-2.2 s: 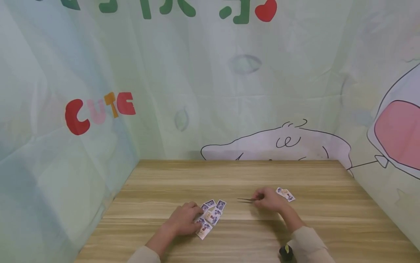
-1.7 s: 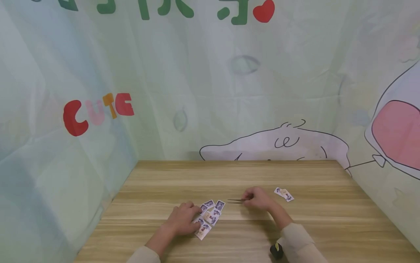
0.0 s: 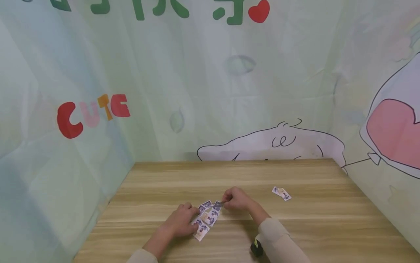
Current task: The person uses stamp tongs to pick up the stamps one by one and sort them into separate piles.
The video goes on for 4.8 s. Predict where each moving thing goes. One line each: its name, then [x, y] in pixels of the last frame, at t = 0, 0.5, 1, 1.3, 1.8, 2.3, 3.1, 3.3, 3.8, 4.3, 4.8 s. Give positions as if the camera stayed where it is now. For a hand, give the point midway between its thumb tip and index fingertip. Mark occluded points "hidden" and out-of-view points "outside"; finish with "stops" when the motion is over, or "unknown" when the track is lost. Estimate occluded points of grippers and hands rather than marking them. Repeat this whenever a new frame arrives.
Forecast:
metal stamp tongs: [219, 205] [217, 206] [216, 205] [216, 205] [215, 205] [215, 206] [215, 206] [215, 206] [216, 202] [220, 201] [222, 197]
small blue postage stamp: [201, 209] [201, 209] [201, 209] [201, 209] [201, 209] [201, 209] [201, 209] [202, 210] [201, 205] [205, 202] [208, 197]

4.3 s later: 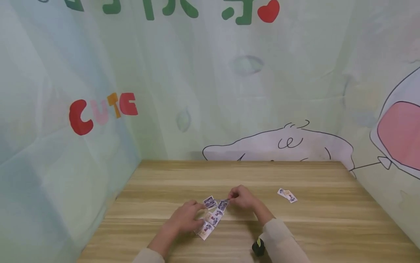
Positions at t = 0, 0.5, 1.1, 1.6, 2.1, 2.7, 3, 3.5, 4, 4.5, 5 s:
metal stamp tongs: [224, 200] [227, 196] [226, 193] [222, 187] [217, 188] [215, 188] [215, 188] [217, 188] [221, 193] [224, 197] [226, 201]
small blue postage stamp: [209, 201] [213, 196] [213, 192] [208, 185] [205, 185] stops
right hand: [221, 200] [225, 197] [224, 193] [219, 188] [214, 190] [212, 190] [213, 190] [215, 190] [218, 194] [222, 198] [223, 202]

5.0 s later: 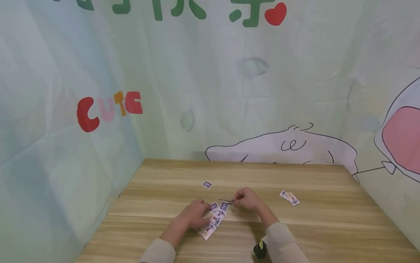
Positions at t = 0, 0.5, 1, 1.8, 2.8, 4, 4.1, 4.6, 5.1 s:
metal stamp tongs: [228, 202] [229, 204] [229, 205] [226, 206] [227, 204] [232, 200] [231, 199] [227, 192] [224, 189]
small blue postage stamp: [214, 207] [214, 207] [214, 207] [214, 207] [213, 202] [218, 195] [217, 195] [214, 187] [212, 184]
left hand: [203, 213] [202, 213] [202, 213] [201, 212] [203, 212] [206, 221] [206, 221] [203, 224] [203, 224]
right hand: [226, 202] [226, 204] [226, 205] [224, 206] [225, 203] [229, 200] [228, 200] [224, 193] [221, 190]

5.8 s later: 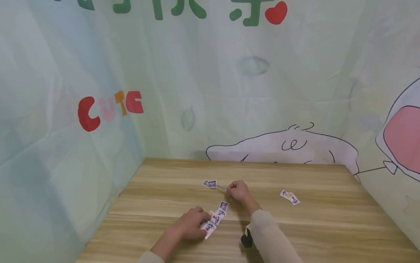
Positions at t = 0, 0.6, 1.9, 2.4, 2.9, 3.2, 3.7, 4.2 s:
metal stamp tongs: [223, 188] [223, 189] [225, 190] [229, 194] [230, 202] [232, 206] [233, 212] [233, 217]
right hand: [220, 190] [219, 191] [223, 193] [226, 197] [227, 204] [229, 207] [230, 213] [231, 217]

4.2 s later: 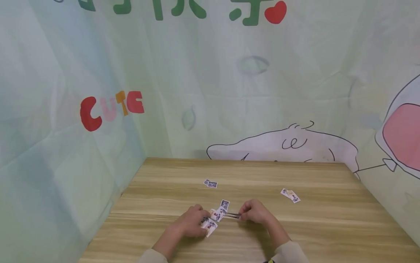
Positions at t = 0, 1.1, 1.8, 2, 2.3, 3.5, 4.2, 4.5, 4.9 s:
metal stamp tongs: [234, 216] [231, 215] [229, 215] [230, 213] [232, 213] [248, 212] [260, 211] [263, 210] [266, 210]
cream illustrated postage stamp: [216, 216] [216, 216] [215, 212] [215, 209] [217, 208] [234, 206] [246, 203] [249, 202] [252, 201]
left hand: [201, 223] [201, 223] [202, 221] [201, 220] [200, 220] [209, 222] stops
right hand: [232, 216] [228, 215] [226, 215] [227, 213] [228, 213] [245, 213] [257, 213] [260, 212] [263, 212]

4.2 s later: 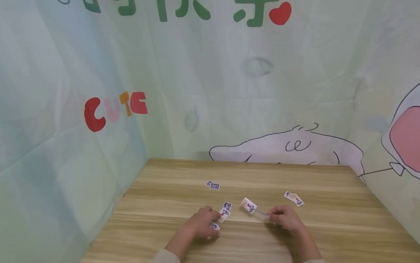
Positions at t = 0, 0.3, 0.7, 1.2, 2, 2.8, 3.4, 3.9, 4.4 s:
metal stamp tongs: [263, 214] [266, 213] [269, 213] [274, 213] [289, 212] [300, 214] [307, 214] [312, 213] [316, 212]
cream illustrated postage stamp: [249, 205] [252, 205] [255, 204] [260, 203] [275, 203] [286, 203] [293, 203] [298, 202] [303, 201]
right hand: [260, 215] [263, 215] [266, 215] [270, 214] [285, 215] [296, 217] [304, 218] [308, 218] [311, 217]

